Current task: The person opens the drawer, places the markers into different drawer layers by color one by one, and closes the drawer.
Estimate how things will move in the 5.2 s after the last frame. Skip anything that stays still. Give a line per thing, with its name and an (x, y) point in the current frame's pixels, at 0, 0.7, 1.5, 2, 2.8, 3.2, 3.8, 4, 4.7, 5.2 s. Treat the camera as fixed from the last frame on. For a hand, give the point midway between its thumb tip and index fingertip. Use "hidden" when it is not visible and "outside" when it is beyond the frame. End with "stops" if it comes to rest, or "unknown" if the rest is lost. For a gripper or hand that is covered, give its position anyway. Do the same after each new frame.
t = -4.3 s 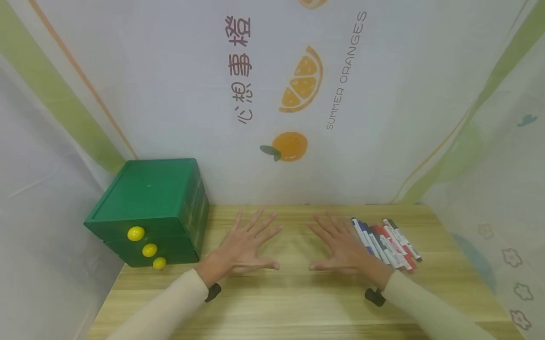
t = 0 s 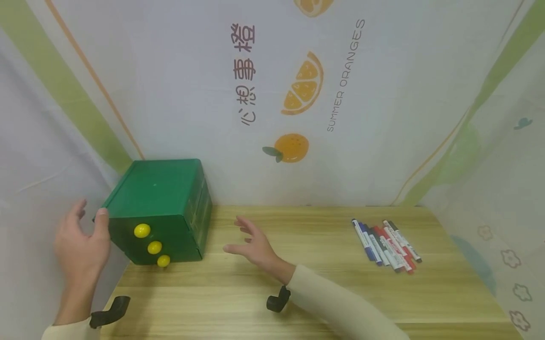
green drawer cabinet: (158, 210) (158, 210) (160, 210) (166, 212) (185, 215) (199, 215) (223, 214) (231, 214) (258, 214) (276, 213)
green top drawer with yellow knob: (146, 227) (146, 227) (149, 228) (157, 229) (182, 232) (198, 232) (223, 231) (231, 231) (258, 231) (277, 230)
left hand: (84, 206) (93, 210) (93, 214) (101, 215) (130, 218) (146, 219) (176, 217) (185, 216) (216, 214) (235, 212)
right hand: (226, 231) (201, 232) (192, 234) (198, 234) (221, 235) (236, 234) (260, 234) (267, 235) (290, 235) (308, 237)

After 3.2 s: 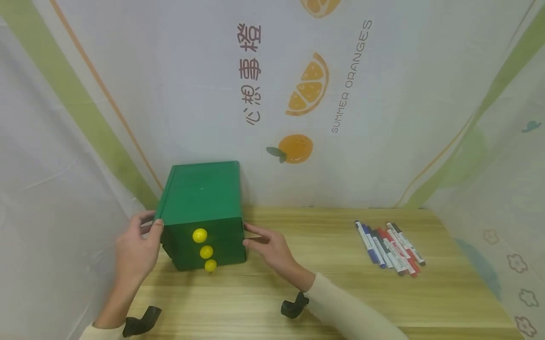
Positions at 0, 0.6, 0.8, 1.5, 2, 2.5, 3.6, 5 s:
green drawer cabinet: (203, 214) (226, 214) (234, 214) (261, 214) (279, 214) (293, 213) (302, 211) (302, 211)
green top drawer with yellow knob: (201, 231) (226, 231) (234, 231) (261, 231) (280, 231) (294, 229) (303, 227) (304, 227)
left hand: (150, 217) (180, 216) (188, 215) (219, 213) (238, 212) (253, 210) (262, 208) (261, 217)
right hand: (239, 233) (262, 234) (270, 235) (293, 236) (311, 238) (324, 237) (335, 234) (301, 239)

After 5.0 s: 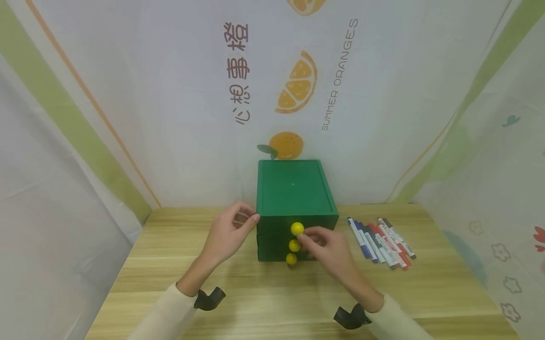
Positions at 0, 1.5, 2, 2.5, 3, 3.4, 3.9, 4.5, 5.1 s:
green top drawer with yellow knob: (297, 226) (297, 226) (297, 229) (298, 233) (299, 233) (298, 233) (299, 238) (300, 248) (300, 254)
right hand: (295, 238) (291, 236) (293, 241) (294, 249) (295, 251) (296, 249) (297, 256) (298, 275) (300, 288)

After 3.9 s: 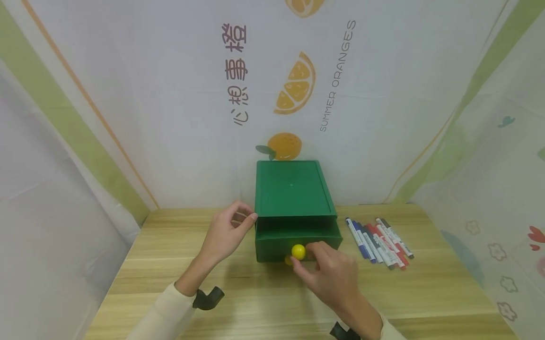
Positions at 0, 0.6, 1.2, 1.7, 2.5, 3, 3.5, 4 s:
green top drawer with yellow knob: (298, 239) (299, 248) (299, 254) stops
right hand: (296, 257) (296, 275) (299, 289) (305, 292) (358, 269) (371, 249) (380, 248) (383, 259)

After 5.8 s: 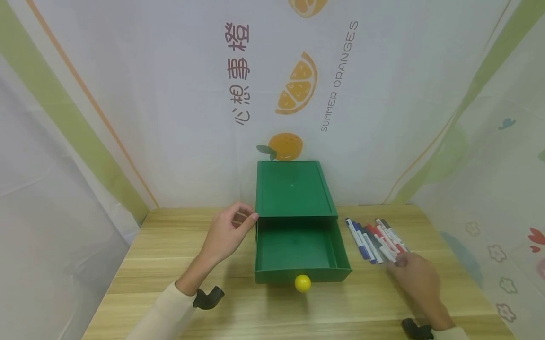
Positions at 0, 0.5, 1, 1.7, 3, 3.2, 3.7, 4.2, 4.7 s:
black and white marker: (379, 246) (382, 243) (382, 235) (379, 222) (351, 214) (339, 220) (314, 231) (300, 232) (295, 231)
right hand: (389, 266) (396, 257) (398, 250) (395, 235) (375, 228) (365, 233) (337, 237) (321, 232) (313, 230)

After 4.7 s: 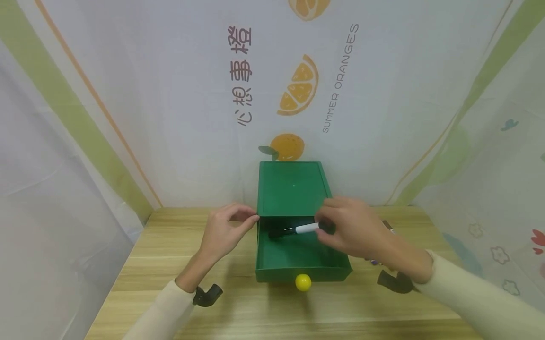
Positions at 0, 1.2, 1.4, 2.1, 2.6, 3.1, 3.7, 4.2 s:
black and white marker: (295, 230) (289, 247) (289, 249) (287, 253) stops
right hand: (314, 229) (311, 257) (312, 260) (313, 261) (312, 263) (315, 247) (347, 232) (359, 237)

